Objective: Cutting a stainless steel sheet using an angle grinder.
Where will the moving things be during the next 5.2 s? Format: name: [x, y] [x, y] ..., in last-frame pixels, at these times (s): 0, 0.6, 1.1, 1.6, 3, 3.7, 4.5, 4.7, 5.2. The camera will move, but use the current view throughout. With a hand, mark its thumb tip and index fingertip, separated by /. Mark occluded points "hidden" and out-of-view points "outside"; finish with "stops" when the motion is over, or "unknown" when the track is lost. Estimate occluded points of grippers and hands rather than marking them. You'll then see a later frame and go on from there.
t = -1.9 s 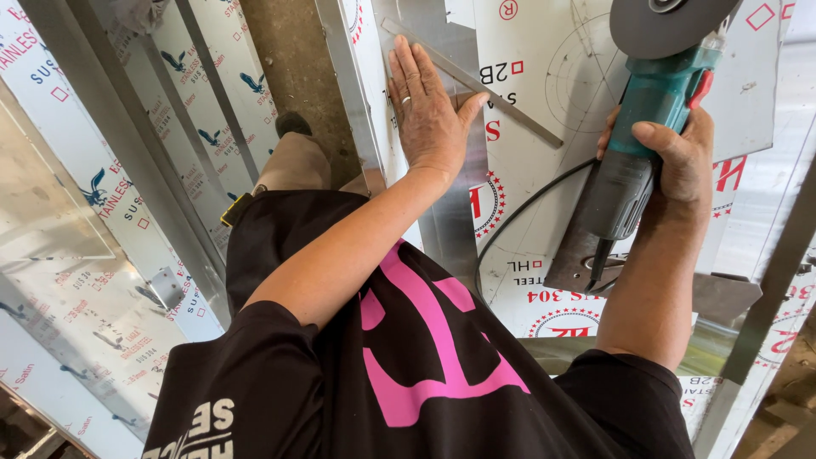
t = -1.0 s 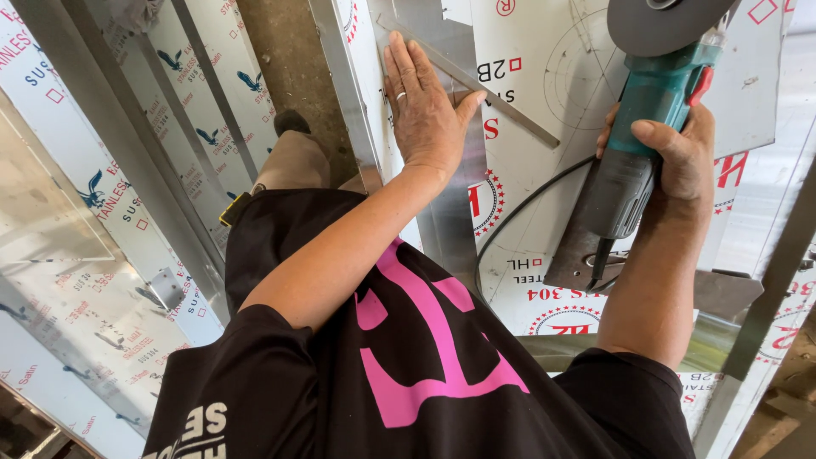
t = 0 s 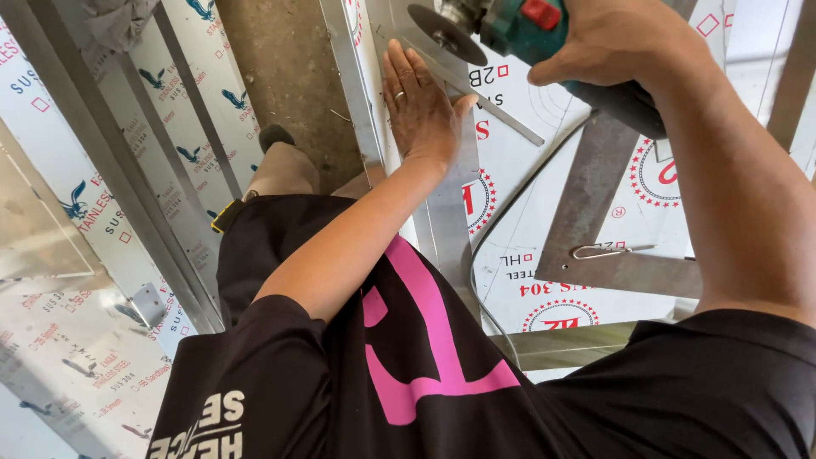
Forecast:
teal angle grinder: [551, 41] [534, 49] [532, 51] [531, 57] [504, 40] [506, 43] [546, 56] [548, 58] [531, 61]
right hand: [538, 79]/outside [528, 91]/[528, 10] [525, 91]/[522, 11] [526, 94]/[526, 18] [496, 81]/[503, 11] [500, 81]/[498, 3] [536, 92]/[546, 9] [538, 93]/[546, 9] [526, 96]/[534, 33]

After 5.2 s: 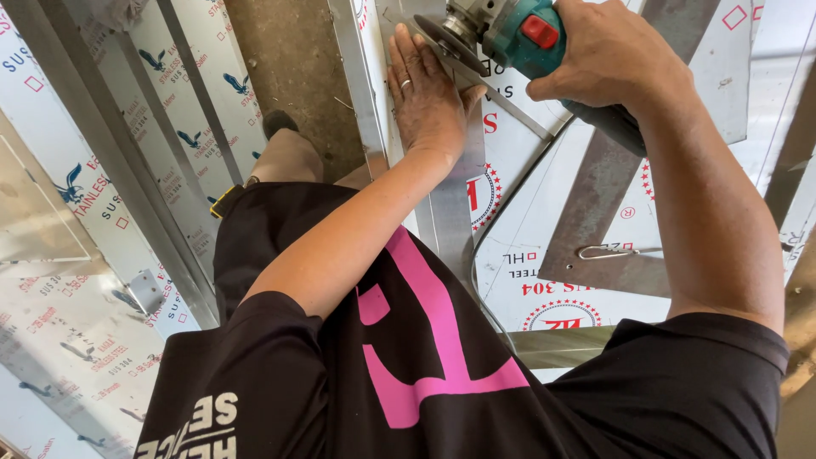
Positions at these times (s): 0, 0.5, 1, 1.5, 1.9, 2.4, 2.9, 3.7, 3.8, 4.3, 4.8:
teal angle grinder: [546, 54] [539, 48] [532, 43] [517, 33] [508, 27] [538, 41] [637, 102] [565, 91] [560, 93] [559, 57] [548, 59]
thin steel ruler: [471, 79] [470, 79] [470, 80] [469, 80] [467, 79] [465, 78] [479, 120] [449, 123] stops
left hand: [484, 85]/[412, 33] [481, 85]/[414, 36] [481, 83]/[415, 35] [478, 87]/[416, 30] [481, 86]/[413, 30] [480, 85]/[411, 29] [457, 168]/[459, 118] [523, 120]/[554, 141] [526, 120]/[555, 142] [528, 83]/[564, 92] [514, 75]/[558, 84]
right hand: [538, 91]/[549, 24] [536, 93]/[545, 12] [530, 89]/outside [513, 80]/outside [503, 69]/outside [532, 84]/outside [602, 127]/[635, 93] [538, 130]/[583, 77] [544, 135]/[583, 79] [551, 97]/[580, 53] [538, 88]/[574, 51]

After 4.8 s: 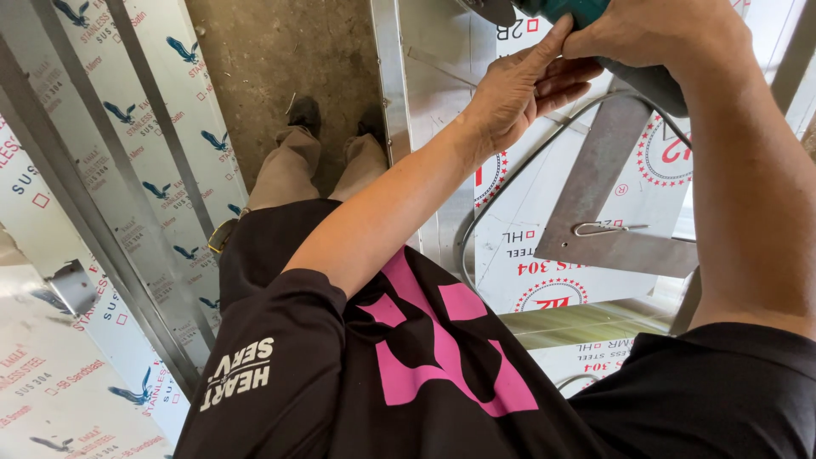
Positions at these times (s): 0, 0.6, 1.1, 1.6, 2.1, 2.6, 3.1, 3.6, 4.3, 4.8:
teal angle grinder: [587, 15] [583, 13] [581, 11] [581, 9] [580, 9] [578, 2] outside outside outside [594, 3]
left hand: [557, 26]/[589, 46] [557, 25]/[586, 50] [556, 23]/[588, 48] [557, 24]/[588, 48] [555, 25]/[588, 43] [554, 19]/[585, 45] [544, 14]/[575, 34] [532, 6]/[559, 27] [534, 5]/[562, 27] [568, 17]/[598, 47]
right hand: [574, 47]/[609, 11] [570, 48]/[606, 8] [570, 47]/[611, 24] [567, 42]/[607, 21] [565, 45]/[610, 30] [567, 40]/[606, 14] [560, 32]/[597, 3] [549, 22]/outside [551, 23]/outside [584, 43]/outside

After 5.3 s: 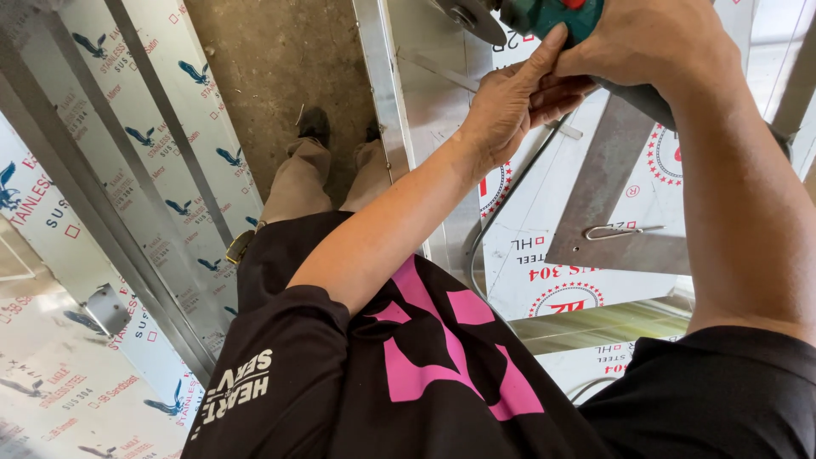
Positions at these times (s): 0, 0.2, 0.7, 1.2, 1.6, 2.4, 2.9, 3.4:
teal angle grinder: [576, 20] [577, 19] [575, 17] [575, 19] [577, 19] [558, 3] outside outside
left hand: [551, 37]/[583, 60] [551, 36]/[582, 58] [551, 35]/[580, 57] [552, 38]/[585, 56] [555, 37]/[585, 56] [538, 26]/[567, 45] [519, 17]/[547, 42] [516, 13]/[544, 30]
right hand: [564, 58]/[586, 2] [561, 61]/[589, 4] [567, 59]/[593, 19] [566, 60]/[594, 23] [566, 52]/[597, 9] [538, 47]/outside [530, 30]/outside [527, 32]/outside

